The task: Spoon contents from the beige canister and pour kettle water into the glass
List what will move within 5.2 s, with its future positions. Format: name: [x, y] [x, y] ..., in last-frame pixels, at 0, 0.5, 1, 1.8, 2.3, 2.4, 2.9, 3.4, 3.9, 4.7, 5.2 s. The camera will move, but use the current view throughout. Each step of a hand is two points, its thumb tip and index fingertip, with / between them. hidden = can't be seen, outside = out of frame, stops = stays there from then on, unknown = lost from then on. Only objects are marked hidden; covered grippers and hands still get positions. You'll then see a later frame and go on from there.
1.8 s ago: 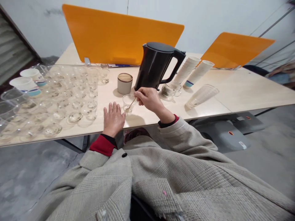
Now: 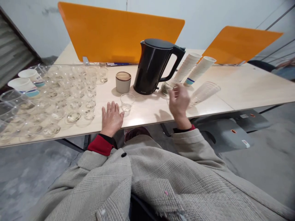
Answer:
clear plastic cup: [127, 103] [127, 103] [127, 103] [127, 103] [127, 103] [127, 103] [127, 103] [127, 103] [127, 103] [122, 104] [105, 91]
right hand: [169, 90]/[172, 83] [134, 110]/[135, 101] [134, 110]/[135, 101] unknown

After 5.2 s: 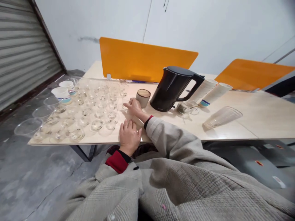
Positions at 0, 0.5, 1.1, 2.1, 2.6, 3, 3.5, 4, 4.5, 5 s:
clear plastic cup: [126, 104] [124, 98] [124, 94] stops
clear plastic cup: hidden hidden hidden [220, 115] [218, 114] [216, 114] [214, 115] [216, 114] [229, 107] [166, 111]
right hand: [124, 104]/[128, 103] [123, 99]/[125, 98] [138, 108]/[140, 100] [222, 116]/[224, 118] [224, 114]/[218, 114] [221, 115]/[215, 116] [219, 114]/[211, 115] [221, 115]/[215, 116] [236, 109]/[229, 109] [169, 112]/[166, 114]

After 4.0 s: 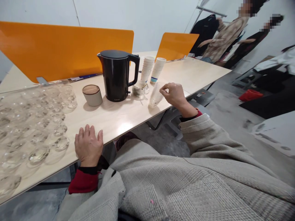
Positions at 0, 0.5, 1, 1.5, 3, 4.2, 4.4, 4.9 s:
beige canister: [93, 98] [93, 98] [93, 98] [93, 98] [98, 87] [109, 128] [113, 125] [113, 124]
round wooden canister lid: [91, 89] [91, 89] [91, 89] [91, 89] [102, 73] [109, 119] [117, 107] [133, 110]
clear plastic cup: [158, 91] [163, 83] [117, 105] [106, 113] [101, 110] stops
left hand: [100, 130]/[95, 126] [100, 130]/[95, 125] [100, 132]/[94, 127] [101, 132]/[94, 127] [101, 133]/[94, 126] [119, 131]/[104, 117] stops
right hand: [161, 91]/[158, 92] [167, 82]/[163, 84] [120, 105]/[118, 108] [103, 112]/[103, 116] [98, 85]/[99, 64] [104, 126]/[105, 109] [113, 112]/[116, 97] [129, 109]/[135, 98]

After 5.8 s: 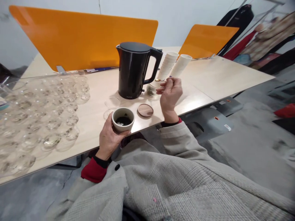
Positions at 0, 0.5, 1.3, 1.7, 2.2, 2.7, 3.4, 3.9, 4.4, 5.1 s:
round wooden canister lid: [145, 110] [145, 110] [145, 110] [145, 110] [145, 110] [145, 110] [145, 110] [145, 110] [145, 110] [130, 112]
long gold spoon: [161, 85] [138, 111] [130, 115] [135, 105] [132, 94] [127, 95] [165, 79] [153, 89] stops
right hand: [171, 76]/[166, 81] [156, 112]/[148, 112] [141, 109]/[137, 114] [156, 94]/[151, 100] [153, 82]/[148, 90] [141, 82]/[138, 90] [183, 77]/[175, 81] [158, 86]/[154, 86] unknown

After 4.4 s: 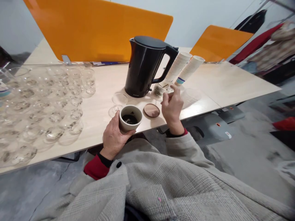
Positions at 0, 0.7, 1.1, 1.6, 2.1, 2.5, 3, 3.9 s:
beige canister: [130, 120] [128, 120] [125, 123] [129, 119] [119, 80] [114, 85] [112, 89] [115, 88]
round wooden canister lid: [151, 110] [140, 111] [127, 117] [135, 111] [123, 68] [114, 75] [112, 80] [114, 79]
left hand: [135, 130]/[119, 110] [134, 129]/[120, 110] [135, 129]/[120, 111] [130, 131]/[120, 114] [120, 128]/[120, 121] [121, 128]/[121, 122] [122, 128]/[122, 122] [121, 119]/[109, 104]

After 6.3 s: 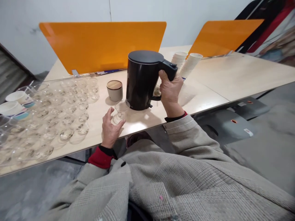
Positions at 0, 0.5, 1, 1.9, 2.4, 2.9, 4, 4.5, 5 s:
black electric kettle: [142, 80] [153, 89] [169, 103] [162, 107] [157, 106] [154, 105] [157, 104] [156, 92] [143, 78]

